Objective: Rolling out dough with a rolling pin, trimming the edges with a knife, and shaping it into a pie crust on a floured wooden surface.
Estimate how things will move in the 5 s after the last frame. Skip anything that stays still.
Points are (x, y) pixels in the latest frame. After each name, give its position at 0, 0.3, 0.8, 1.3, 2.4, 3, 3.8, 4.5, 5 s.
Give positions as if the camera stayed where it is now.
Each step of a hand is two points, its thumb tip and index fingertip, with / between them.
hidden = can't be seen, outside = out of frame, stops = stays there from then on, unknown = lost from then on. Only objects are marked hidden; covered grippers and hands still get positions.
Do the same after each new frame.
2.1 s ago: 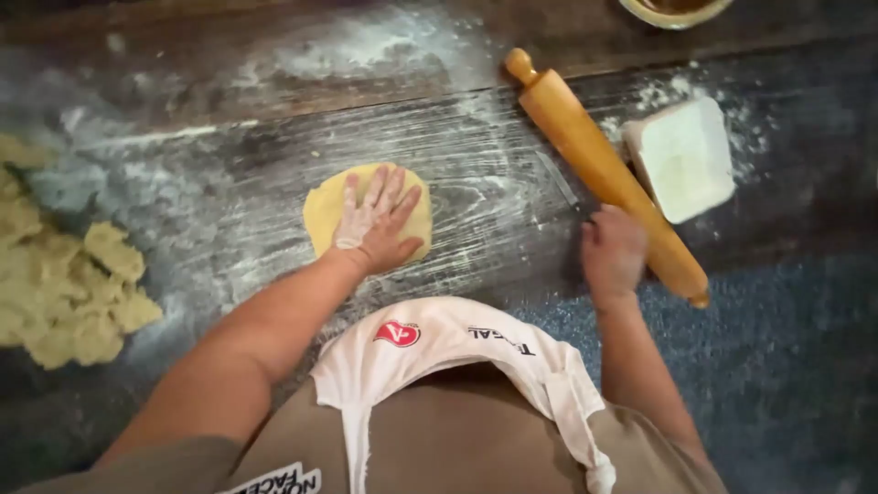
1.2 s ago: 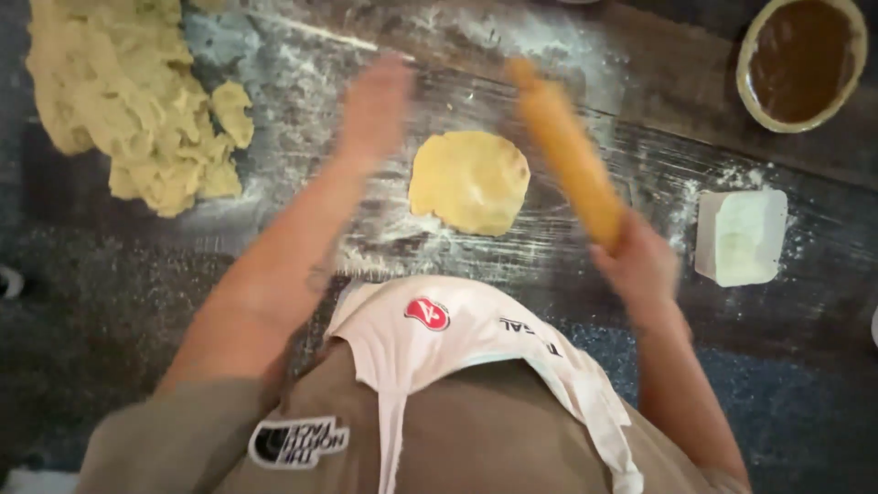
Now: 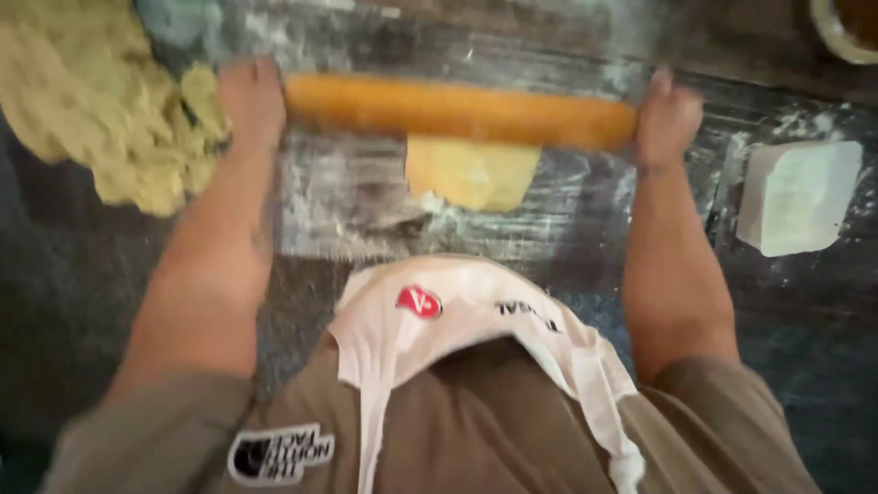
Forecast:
wooden rolling pin: (460, 113) (455, 136) (455, 127) (446, 168) (479, 73) (471, 94) (474, 86) (628, 190) (623, 185)
flat round sheet of yellow dough: (472, 155) (472, 155) (472, 155) (472, 155) (472, 155) (472, 155) (472, 155) (477, 134) (406, 134)
left hand: (261, 60)/(267, 83) (269, 81)/(268, 106) (281, 61)/(282, 87) (279, 100)/(277, 128) outside (289, 17)/(290, 13) outside (534, 44)/(529, 13) (344, 122)/(336, 118)
right hand: (665, 71)/(655, 105) (632, 140)/(635, 145) (641, 121)/(627, 150) (624, 183)/(614, 204) (682, 102)/(677, 111) (668, 115)/(652, 136) (657, 141)/(644, 153) (601, 216)/(636, 191) (596, 220)/(631, 191)

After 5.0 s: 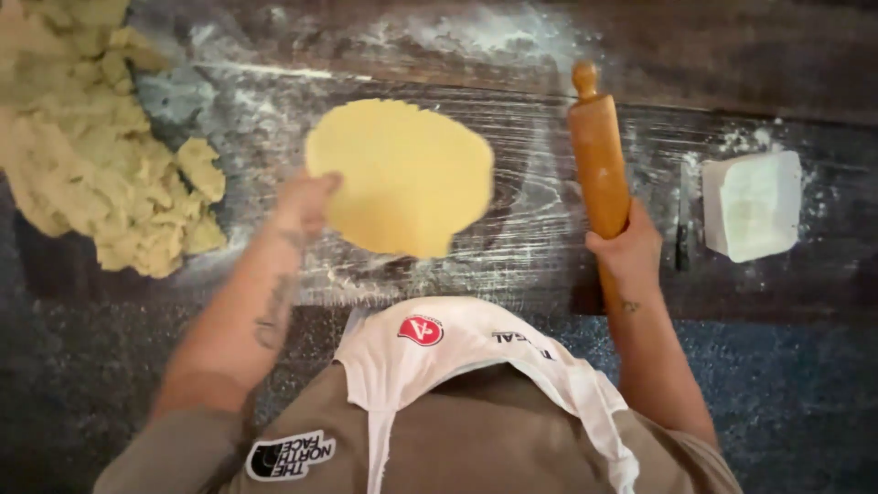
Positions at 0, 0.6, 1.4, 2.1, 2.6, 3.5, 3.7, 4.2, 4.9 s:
wooden rolling pin: (606, 200) (446, 199) (468, 123) (461, 226) (458, 189) (464, 75) (462, 227) (548, 217) (611, 195)
flat round sheet of yellow dough: (401, 177) (471, 168) (471, 168) (471, 168) (471, 168) (471, 168) (471, 168) (471, 168) (407, 199)
left hand: (343, 173)/(334, 171) (301, 168)/(306, 177) (294, 91)/(298, 114) (306, 210)/(304, 231) (293, 177)/(298, 197) (281, 46)/(286, 62) (308, 208)/(307, 226) (425, 112)/(425, 101) (351, 232)/(346, 221)
right hand: (586, 235)/(615, 204) (579, 178)/(591, 166) (647, 79)/(644, 96) (618, 198)/(609, 212) (626, 163)/(625, 176) (637, 39)/(634, 51) (627, 203)/(625, 211) (544, 246)/(567, 199) (592, 223)/(628, 189)

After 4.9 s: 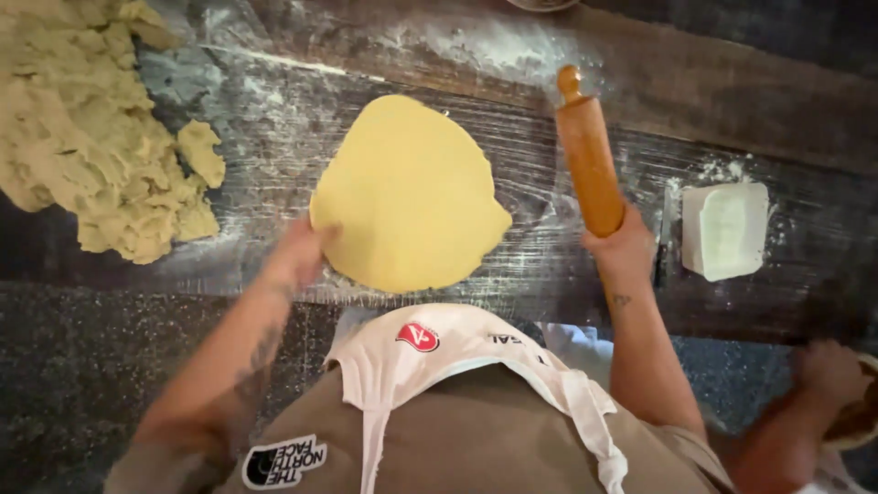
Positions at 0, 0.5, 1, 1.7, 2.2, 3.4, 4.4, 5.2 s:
wooden rolling pin: (601, 209) (468, 180) (485, 132) (481, 169) (470, 173) (463, 230) (627, 198) (605, 206)
flat round sheet of yellow dough: (406, 196) (464, 175) (464, 175) (464, 175) (464, 175) (464, 175) (458, 185) (436, 176)
left hand: (346, 225)/(340, 215) (341, 213)/(343, 213) (330, 58)/(324, 81) (313, 106)/(318, 131) (317, 118)/(313, 138) (308, 198)/(308, 222) (444, 113)/(437, 108) (390, 211)/(381, 213)
right hand: (582, 233)/(616, 204) (474, 204)/(477, 161) (664, 132)/(645, 154) (653, 179)/(635, 202) (620, 182)/(617, 192) (615, 219)/(613, 238) (603, 218)/(635, 209) (522, 211)/(524, 202)

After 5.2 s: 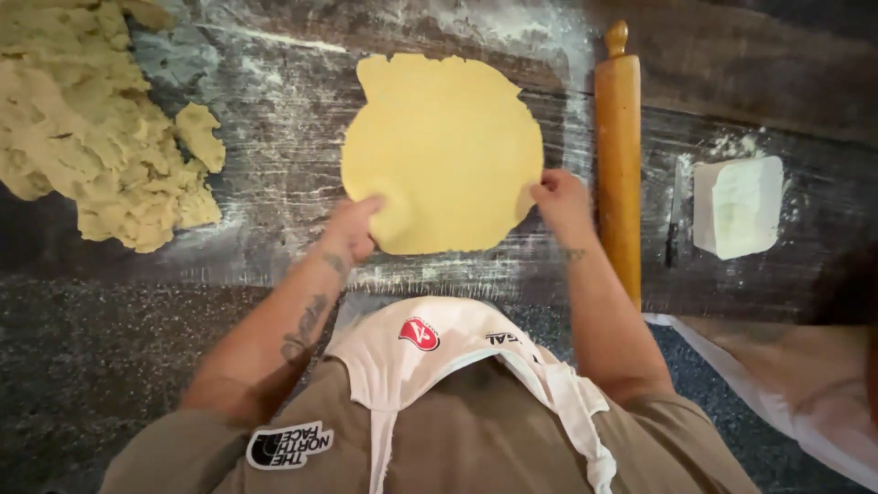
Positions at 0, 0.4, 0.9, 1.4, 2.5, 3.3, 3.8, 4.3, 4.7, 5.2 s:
wooden rolling pin: (619, 178) (611, 176) (433, 161) (457, 35) (443, 121) (616, 205) (654, 197) stops
flat round sheet of yellow dough: (442, 155) (449, 155) (449, 155) (449, 155) (449, 155) (449, 155) (457, 156) (456, 159) (458, 162) (458, 155)
left hand: (396, 190)/(386, 194) (389, 243)/(382, 212) (283, 126)/(282, 138) outside (271, 103)/(271, 124) (510, 203)/(513, 143) (394, 164)/(369, 123) (399, 216)/(392, 215) (387, 159)/(380, 161) (417, 242)/(415, 239)
right hand: (532, 187)/(534, 178) (589, 224)/(629, 184) (559, 160)/(564, 151) (656, 11)/(656, 47) (608, 96)/(608, 116) (591, 212)/(619, 187) (552, 181)/(573, 166) (524, 227)/(525, 221) (546, 157)/(540, 156) (508, 233)/(494, 220)

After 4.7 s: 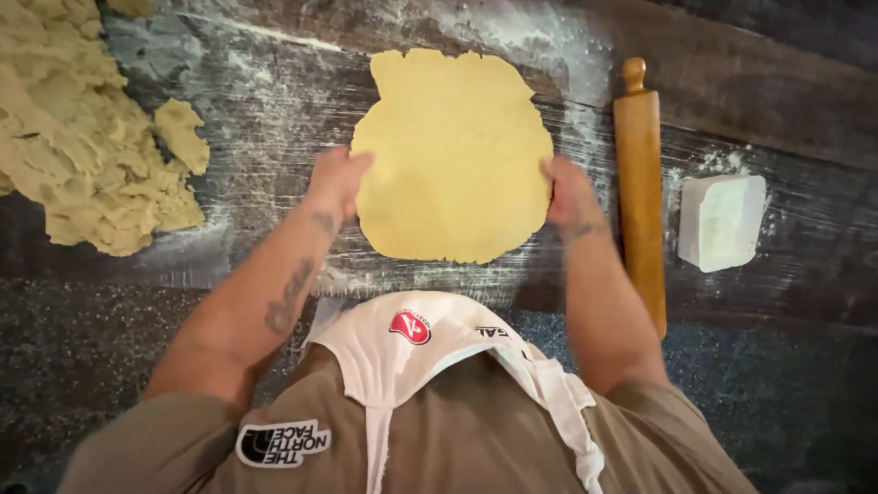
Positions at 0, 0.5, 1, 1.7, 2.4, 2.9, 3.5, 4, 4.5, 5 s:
wooden rolling pin: (641, 206) (641, 206) (641, 206) (644, 197) (444, 200) (486, 40) (514, 243) (643, 195) (632, 199) (632, 199)
flat round sheet of yellow dough: (451, 158) (451, 151) (460, 161) (458, 161) (461, 155) (461, 155) (461, 155) (466, 164) (412, 160) (454, 157)
left hand: (380, 155)/(371, 156) (409, 242)/(406, 237) (402, 219)/(399, 216) (444, 259)/(446, 255) (280, 145)/(280, 155) outside (412, 138)/(411, 141) (480, 75)/(485, 72) (377, 90)/(363, 90) (380, 136)/(375, 134)
right hand: (543, 159)/(536, 158) (501, 235)/(486, 221) (545, 144)/(542, 134) (613, 226)/(666, 185) (598, 224)/(594, 221) (657, 69)/(648, 90) (499, 274)/(526, 217) (618, 206)/(662, 188) (504, 215)/(499, 205) (536, 126)/(534, 132)

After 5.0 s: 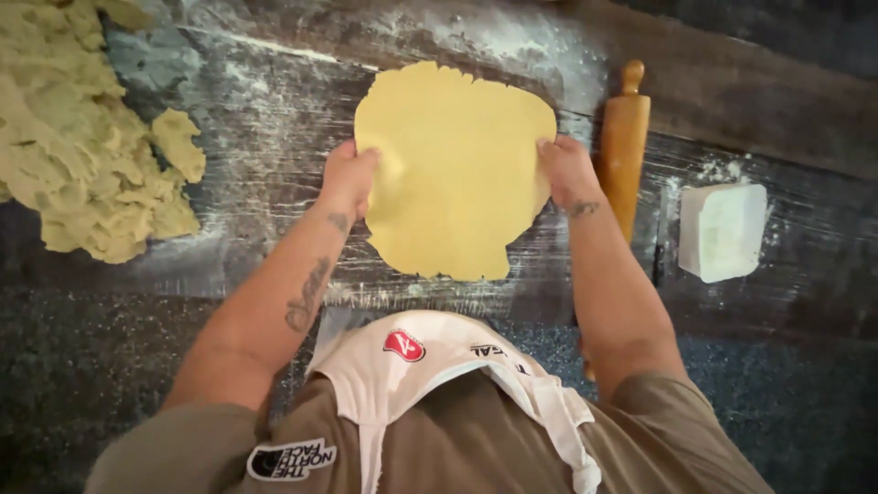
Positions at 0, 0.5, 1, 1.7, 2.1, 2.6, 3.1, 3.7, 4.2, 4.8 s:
wooden rolling pin: (617, 209) (577, 195) (438, 202) (460, 218) (525, 263) (633, 219) (634, 230) stops
flat round sheet of yellow dough: (453, 170) (455, 166) (455, 166) (455, 166) (455, 166) (453, 165) (433, 168) (428, 181) (432, 180) (426, 174)
left hand: (379, 149)/(374, 147) (339, 224)/(335, 216) (273, 150)/(275, 170) (293, 182)/(286, 207) (432, 158)/(434, 166) (430, 76)/(421, 72) (368, 118)/(360, 115) (367, 164)/(365, 163) (422, 234)/(420, 181) (478, 226)/(486, 173)
right hand: (534, 140)/(533, 145) (546, 233)/(597, 194) (597, 216)/(577, 221) (609, 221)/(603, 235) (505, 283)/(536, 238) (606, 233)/(642, 227) (503, 255)/(494, 247) (497, 217)/(500, 215) (517, 218)/(512, 203) (531, 219)/(537, 215)

